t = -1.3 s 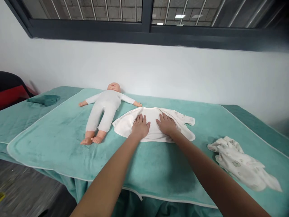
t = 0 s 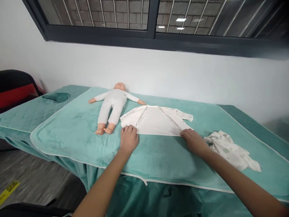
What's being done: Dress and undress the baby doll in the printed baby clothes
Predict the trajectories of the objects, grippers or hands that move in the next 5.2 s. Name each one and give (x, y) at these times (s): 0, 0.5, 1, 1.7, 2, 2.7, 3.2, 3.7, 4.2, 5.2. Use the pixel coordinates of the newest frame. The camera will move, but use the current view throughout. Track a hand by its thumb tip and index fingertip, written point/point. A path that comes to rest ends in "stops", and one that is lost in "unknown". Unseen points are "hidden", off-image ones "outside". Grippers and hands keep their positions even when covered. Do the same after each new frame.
left hand: (135, 134)/(136, 134) (133, 134)/(134, 134) (132, 134)/(135, 135) (128, 119)/(126, 114) (125, 117)/(123, 109) (128, 125)/(131, 125) (129, 124)/(131, 126) (129, 124)/(131, 125) (129, 124)/(131, 125) (125, 125)/(128, 125)
right hand: (185, 138)/(181, 138) (182, 138)/(182, 140) (148, 119)/(147, 115) (141, 121)/(140, 116) (138, 128)/(135, 121) (145, 117)/(144, 114) (160, 115)/(163, 111) (152, 114)/(155, 109) (149, 118)/(152, 112) (143, 126)/(141, 123)

